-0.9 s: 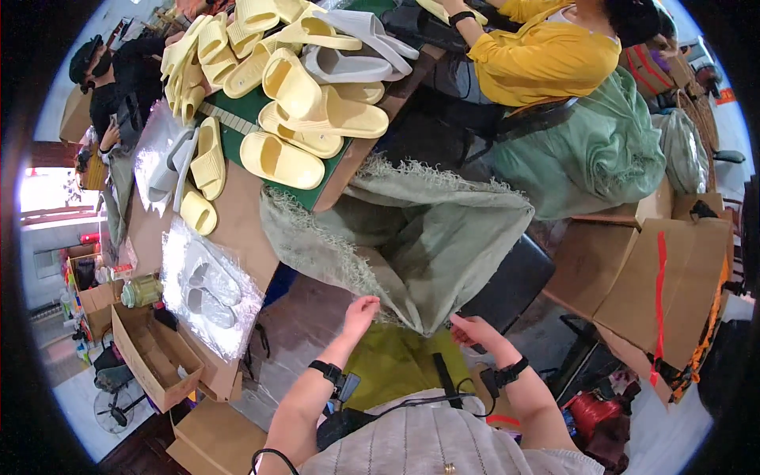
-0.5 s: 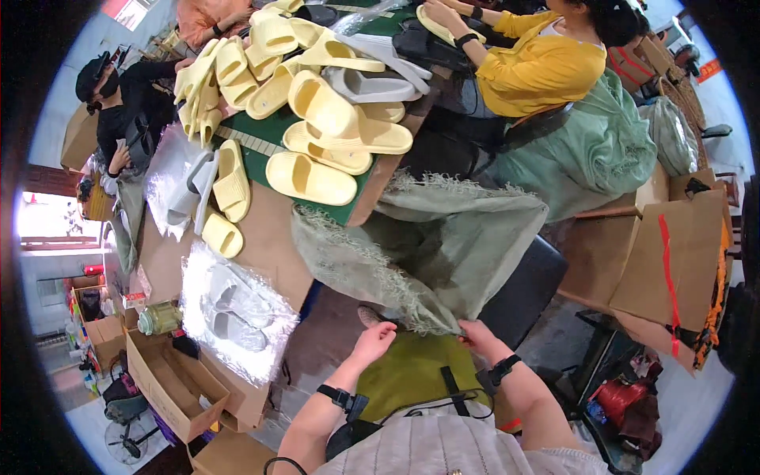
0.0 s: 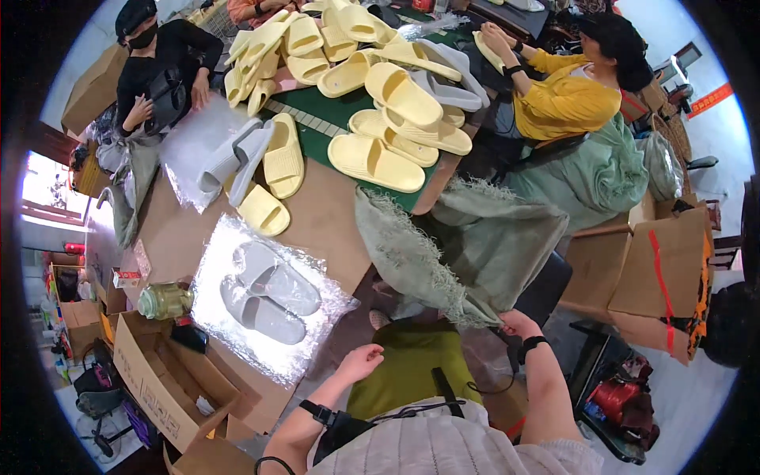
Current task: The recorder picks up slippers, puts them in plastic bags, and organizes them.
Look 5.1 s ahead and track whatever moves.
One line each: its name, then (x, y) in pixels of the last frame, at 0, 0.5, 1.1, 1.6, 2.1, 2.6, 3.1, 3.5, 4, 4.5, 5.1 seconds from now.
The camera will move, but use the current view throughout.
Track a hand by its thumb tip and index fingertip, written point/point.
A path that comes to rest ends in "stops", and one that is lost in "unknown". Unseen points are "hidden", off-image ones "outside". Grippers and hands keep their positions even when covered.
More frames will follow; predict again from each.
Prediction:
red chair with cartoon cushion: hidden hidden (507, 446) (507, 446) (473, 426) (467, 400) (443, 351) (421, 371) hidden hidden hidden
left hand: (382, 356)/(381, 349) (373, 356)/(372, 346) (356, 350)/(356, 336) (369, 377)/(375, 360) (357, 392)/(358, 376) (342, 383)/(344, 366) (300, 364)/(300, 344) (286, 352)/(285, 331) (290, 350)/(286, 327) (308, 400)/(306, 386) (339, 389)/(349, 391)
right hand: (497, 315)/(498, 321) (474, 322)/(478, 329) (506, 351)/(501, 356) (457, 434)/(459, 433) (414, 390)/(413, 380) (422, 388)/(424, 383) (388, 345)/(385, 338) (418, 376)/(414, 371) (445, 371)/(444, 362) (437, 320)/(439, 313) (404, 300)/(407, 297)

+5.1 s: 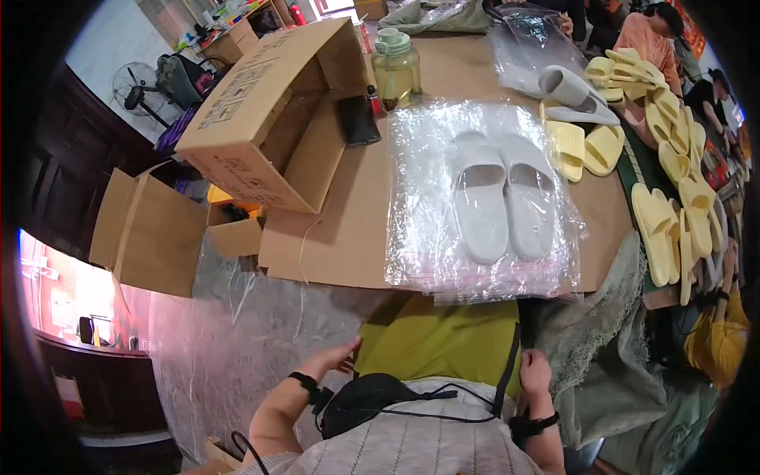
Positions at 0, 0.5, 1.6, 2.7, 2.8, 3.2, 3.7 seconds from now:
left hand: (358, 341)/(357, 353) (371, 335)/(365, 333) (438, 315)/(438, 312) (361, 324)/(362, 338) (355, 335)/(360, 346) (351, 351)/(354, 350) (422, 279)/(415, 270)
right hand: (526, 354)/(527, 355) (518, 354)/(514, 355) (508, 303)/(513, 297) (504, 349)/(493, 352) (502, 348)/(490, 351) (511, 345)/(505, 344) (511, 286)/(510, 278)

